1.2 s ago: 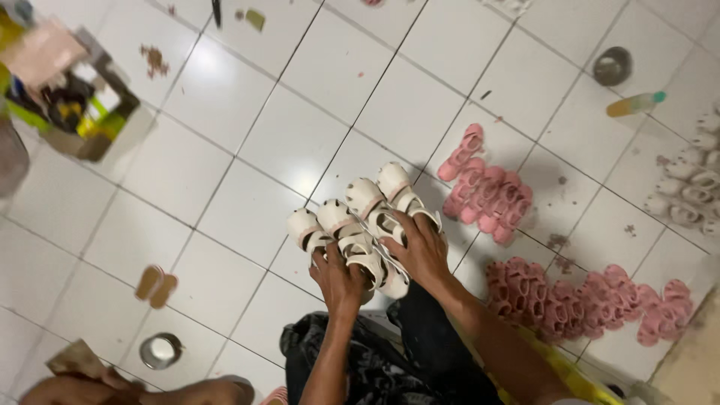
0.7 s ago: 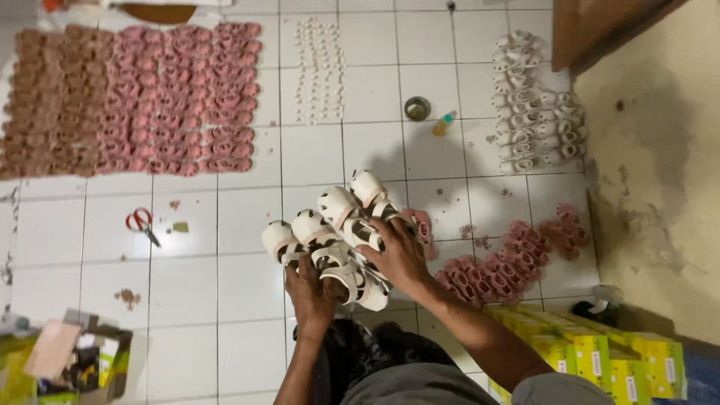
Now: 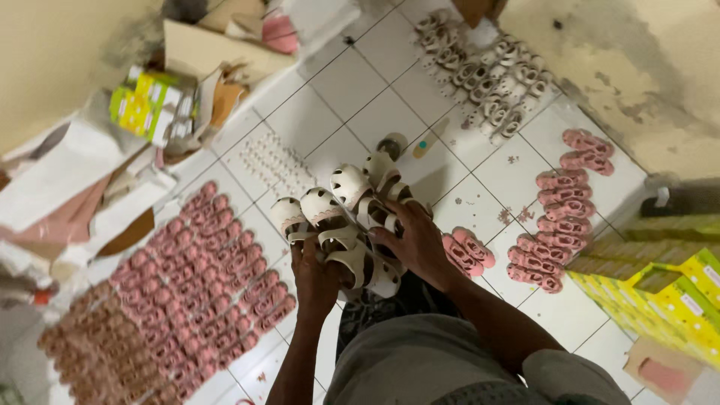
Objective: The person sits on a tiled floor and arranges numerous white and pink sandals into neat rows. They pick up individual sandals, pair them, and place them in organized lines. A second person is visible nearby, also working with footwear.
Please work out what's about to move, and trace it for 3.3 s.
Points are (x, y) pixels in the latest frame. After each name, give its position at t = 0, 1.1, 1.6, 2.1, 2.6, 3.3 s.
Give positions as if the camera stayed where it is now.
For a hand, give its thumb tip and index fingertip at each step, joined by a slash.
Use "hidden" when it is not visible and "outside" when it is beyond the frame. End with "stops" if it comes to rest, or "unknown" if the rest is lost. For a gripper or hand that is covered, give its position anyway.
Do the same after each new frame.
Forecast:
bunch of white sandals: (326, 237) (394, 1) (443, 40) (484, 46) (481, 64) (475, 58)
bunch of white sandals: (375, 202) (425, 32) (460, 74) (523, 95) (505, 105) (481, 119)
left hand: (334, 265)/(320, 235) (376, 11)/(391, 3) (431, 42)/(442, 39) (485, 50)/(489, 45) (484, 60)/(490, 54) (393, 76)/(403, 84)
right hand: (373, 235)/(387, 203) (408, 30)/(425, 54) (450, 69)/(458, 92) (511, 92)/(518, 101) unknown

